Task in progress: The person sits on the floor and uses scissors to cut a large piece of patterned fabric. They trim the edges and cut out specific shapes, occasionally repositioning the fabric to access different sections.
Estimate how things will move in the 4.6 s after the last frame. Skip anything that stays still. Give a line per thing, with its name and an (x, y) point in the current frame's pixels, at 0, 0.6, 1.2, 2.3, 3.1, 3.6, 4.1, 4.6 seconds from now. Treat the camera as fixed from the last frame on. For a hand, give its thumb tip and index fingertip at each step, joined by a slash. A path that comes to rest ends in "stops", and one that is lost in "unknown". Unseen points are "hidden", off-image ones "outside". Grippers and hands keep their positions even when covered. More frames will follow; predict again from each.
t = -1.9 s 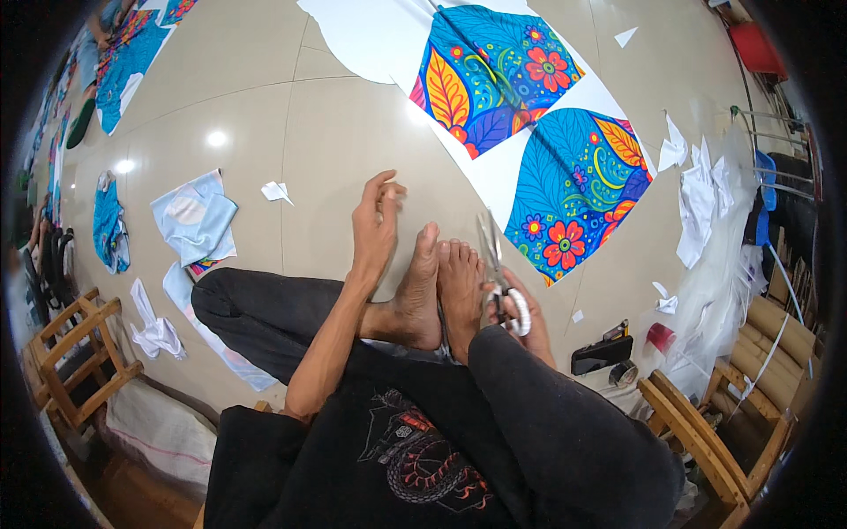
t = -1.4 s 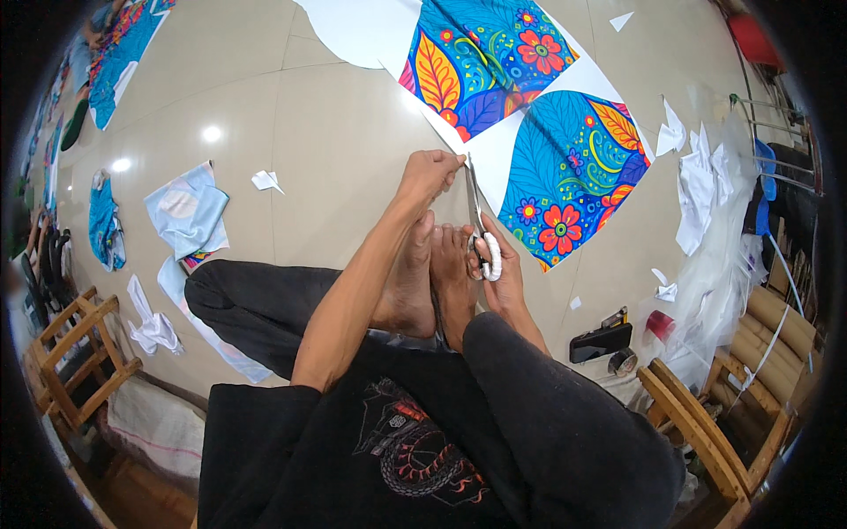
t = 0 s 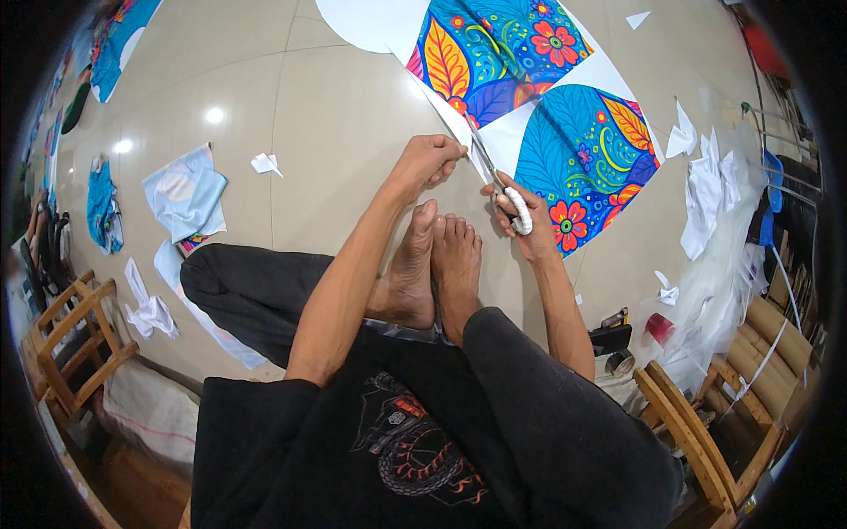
white-handled scissors: (499, 185) (500, 179) (504, 154) (484, 132) (466, 115) (587, 164) (621, 195) (620, 67)
blue floral patterned fabric: (529, 108) (529, 107) (525, 106) (523, 101) (519, 98) (537, 95) (510, 113) (508, 92)
narrow white fabric scrap: (451, 123) (450, 120) (453, 125) (448, 122) (442, 122) (250, 161) stops
left hand: (466, 148)/(461, 157) (467, 149)/(456, 159) (467, 150)/(463, 158) (467, 155)/(462, 162) (461, 154)/(457, 161) (325, 95)/(301, 62) (350, 123)/(318, 95) outside
right hand: (501, 198)/(497, 171) (498, 190)/(496, 164) (507, 167)/(499, 143) (487, 142)/(478, 123) (473, 128)/(463, 108) (574, 179)/(598, 160) (605, 203)/(631, 192) (619, 84)/(633, 67)

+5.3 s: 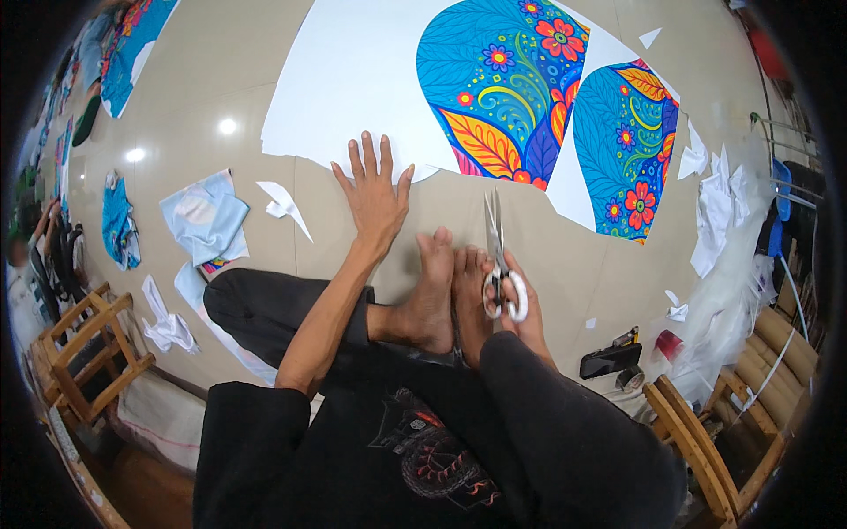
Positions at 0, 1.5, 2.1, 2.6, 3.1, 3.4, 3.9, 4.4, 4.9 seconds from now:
white-handled scissors: (500, 264) (485, 207) (484, 193) (468, 172) (456, 156) (445, 137) (436, 139) (428, 121) (418, 97)
right hand: (501, 280)/(499, 253) (484, 222)/(482, 194) (481, 207)/(479, 178) (466, 188)/(466, 162) (453, 170)/(456, 146) (439, 151)/(446, 131) (425, 152)/(437, 131) (419, 131)/(429, 110) (403, 105)/(420, 91)

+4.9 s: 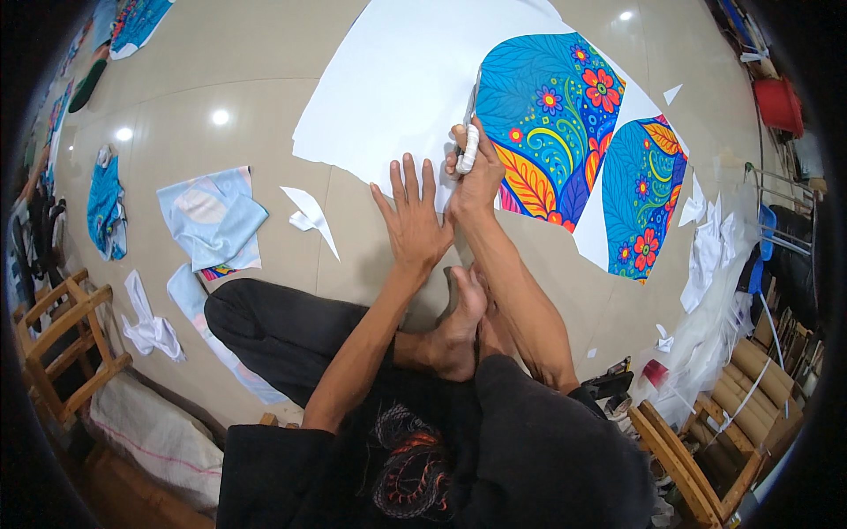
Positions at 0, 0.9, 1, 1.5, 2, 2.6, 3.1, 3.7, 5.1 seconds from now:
white-handled scissors: (471, 124) (467, 102) (469, 102) (526, 181) (645, 214) (614, 132) (560, 244) (516, 223) (488, 206)
blue floral patterned fabric: (578, 145) (578, 145) (578, 145) (578, 145) (568, 138) (559, 109) (580, 120) (572, 111) (572, 111)
large white fabric offcut: hidden hidden hidden hidden (373, 124) (382, 175) (396, 179) (390, 182) (390, 182)
right hand: (459, 131)/(470, 118) (454, 107)/(469, 97) (455, 107)/(470, 98) (519, 189)/(533, 173) (633, 221)/(658, 209) (611, 148)/(629, 127) (558, 263)/(562, 229) (522, 237)/(511, 212) (479, 221)/(485, 196)

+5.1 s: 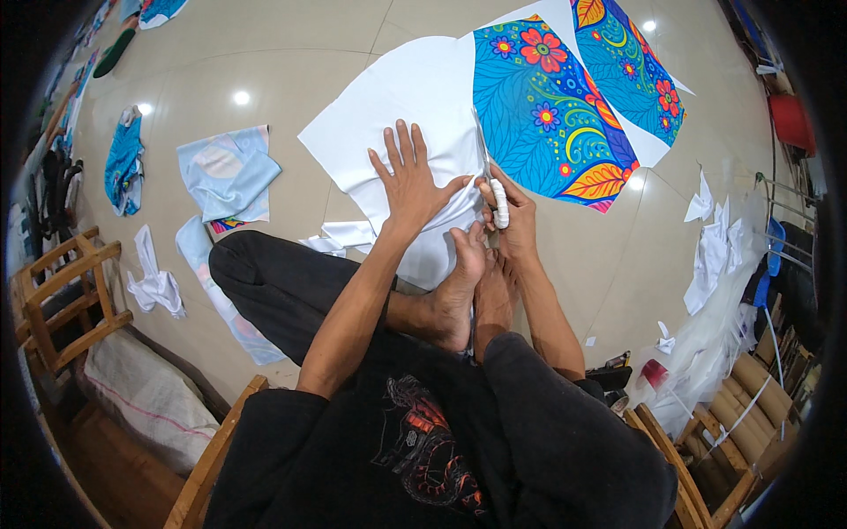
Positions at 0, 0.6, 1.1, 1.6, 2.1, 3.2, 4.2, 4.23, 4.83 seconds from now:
white-handled scissors: (491, 176) (481, 154) (476, 150) (475, 127) (480, 105) (490, 79) (586, 234) (590, 233) (613, 292)
large white fabric offcut: (400, 156) (400, 156) (400, 156) (400, 156) (400, 156) (400, 156) (388, 217) (395, 214) (710, 222)
left hand: (469, 182)/(411, 127) (436, 163)/(409, 130) (430, 161)/(405, 130) unknown
right hand: (482, 188)/(489, 167) (469, 168)/(479, 150) (464, 161)/(475, 144) (467, 144)/(474, 122) (471, 114)/(478, 102) (489, 80)/(482, 77) (592, 248)/(584, 222) (595, 249)/(586, 223) (612, 292)/(608, 284)

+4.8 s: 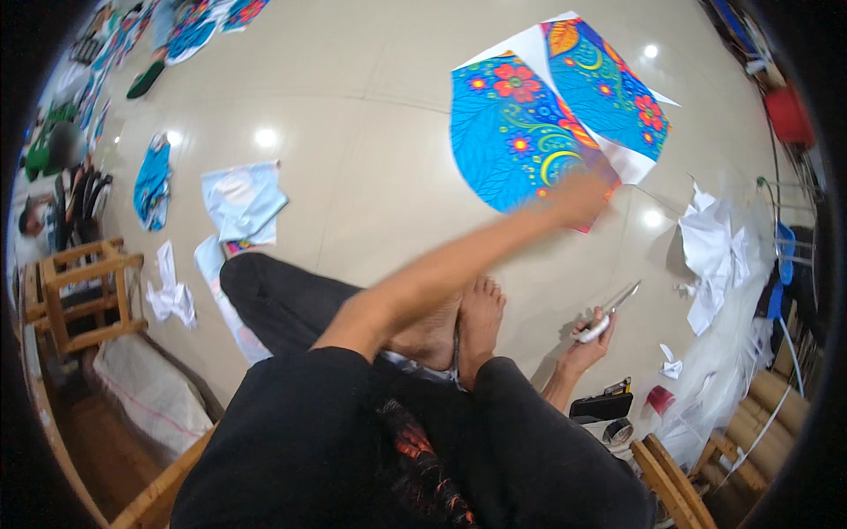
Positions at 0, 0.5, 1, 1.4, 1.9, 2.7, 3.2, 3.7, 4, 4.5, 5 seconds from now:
white-handled scissors: (606, 315) (592, 215) (579, 190) (625, 184) (559, 308) (515, 283) (517, 287) (510, 268) (508, 266) (508, 243) (506, 236)
blue floral patterned fabric: (556, 119) (526, 162) (496, 154) (553, 130) (557, 150) (562, 172) (563, 175) (561, 174) stops
left hand: (612, 218)/(622, 183) (496, 228)/(469, 179) (466, 98)/(449, 66) (507, 112)/(496, 78) (481, 192)/(477, 182) (497, 221)/(493, 229) stops
right hand: (603, 314)/(602, 307) (581, 233)/(603, 212) (576, 210)/(592, 184) (622, 200)/(635, 179) (556, 317)/(561, 292) (515, 298)/(516, 274) (512, 299)/(516, 275) (506, 279)/(508, 256) (503, 277)/(507, 253) (502, 252)/(505, 232) (500, 245)/(505, 224)

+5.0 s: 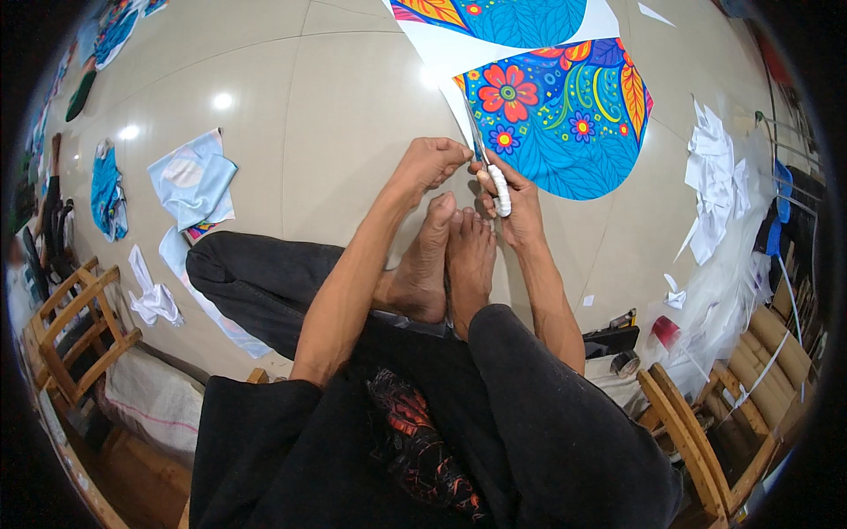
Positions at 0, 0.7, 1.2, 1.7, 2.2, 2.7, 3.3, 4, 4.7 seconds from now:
white-handled scissors: (487, 164) (498, 133) (516, 172) (588, 172) (588, 39) (570, 197) (525, 198) (519, 197) (517, 175)
blue floral patterned fabric: (543, 82) (539, 77) (539, 75) (514, 47) (445, 68) (469, 64) (455, 64) stops
left hand: (470, 151)/(469, 159) (470, 152)/(468, 158) (336, 80)/(347, 72) (454, 11)/outside (368, 103)/(330, 77) (381, 84)/(354, 51) (398, 149)/(366, 112) (392, 150)/(364, 112) (391, 149)/(363, 114)
right hand: (481, 176)/(483, 150) (496, 143)/(490, 124) (508, 183)/(509, 154) (579, 191)/(602, 165) (586, 51)/(599, 31) (563, 213)/(569, 185) (522, 214)/(524, 185) (514, 212)/(519, 181) (512, 188)/(515, 162)

